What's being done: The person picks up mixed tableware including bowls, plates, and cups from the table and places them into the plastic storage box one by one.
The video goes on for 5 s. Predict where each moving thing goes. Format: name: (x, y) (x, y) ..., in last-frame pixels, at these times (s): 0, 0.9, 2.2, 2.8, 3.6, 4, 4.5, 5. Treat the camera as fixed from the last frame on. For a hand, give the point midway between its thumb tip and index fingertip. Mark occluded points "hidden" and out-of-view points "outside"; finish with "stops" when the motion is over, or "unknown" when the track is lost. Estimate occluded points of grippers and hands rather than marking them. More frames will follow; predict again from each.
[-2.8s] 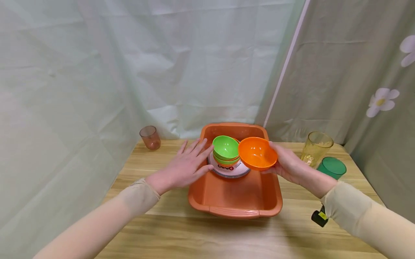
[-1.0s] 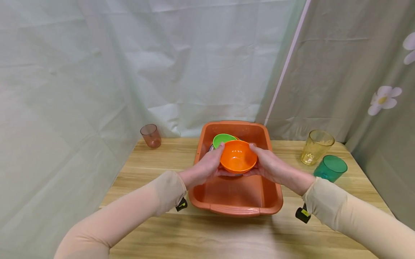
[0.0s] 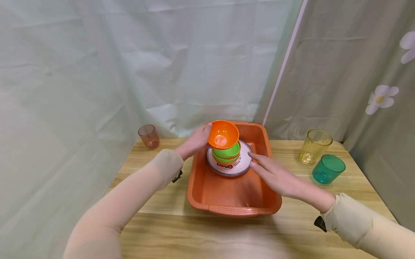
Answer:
orange plastic bowl: (222, 135) (224, 138) (225, 144) stops
left hand: (206, 125) (209, 131) (213, 139) (211, 164) (222, 171) (241, 180) (269, 195) (283, 201)
right hand: (242, 159) (238, 169) (249, 166) (257, 166) (268, 166) (295, 160) (331, 163) (338, 172)

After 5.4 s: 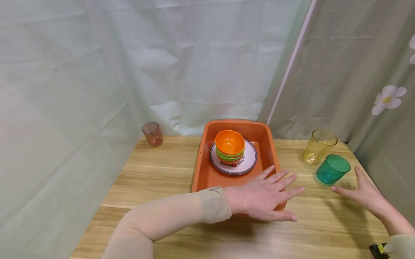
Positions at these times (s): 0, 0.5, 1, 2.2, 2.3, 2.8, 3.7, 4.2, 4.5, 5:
teal translucent cup: (333, 169) (333, 169) (333, 169) (333, 169) (333, 169) (333, 169) (333, 166) (331, 160) (323, 157) (304, 154)
right hand: (341, 175) (334, 175) (330, 177) (324, 175) (323, 174) (321, 174) (322, 171) (316, 165) (308, 162) (290, 161)

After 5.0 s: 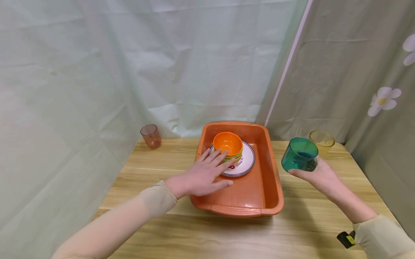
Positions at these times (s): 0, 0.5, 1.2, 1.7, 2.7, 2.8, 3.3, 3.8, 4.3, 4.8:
teal translucent cup: (300, 155) (272, 150) (248, 151) (243, 151) (239, 155) (239, 156) (239, 163) (244, 178) (251, 186) (257, 188)
left hand: (227, 171) (207, 166) (205, 162) (225, 149) (236, 155) (236, 156) (235, 161) (242, 177) (246, 188) (251, 190)
right hand: (288, 162) (260, 158) (237, 159) (231, 160) (229, 165) (232, 165) (254, 166) (262, 175) (266, 179) (269, 180)

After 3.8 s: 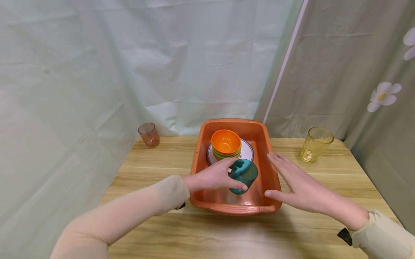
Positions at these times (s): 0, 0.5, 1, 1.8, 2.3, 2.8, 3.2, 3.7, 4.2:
teal translucent cup: (242, 176) (249, 184) (255, 187) (259, 191) stops
left hand: (240, 175) (244, 186) (249, 188) (250, 194) (245, 192) (233, 167) (214, 160) (209, 163) (224, 169)
right hand: (260, 173) (264, 177) (267, 178) unknown

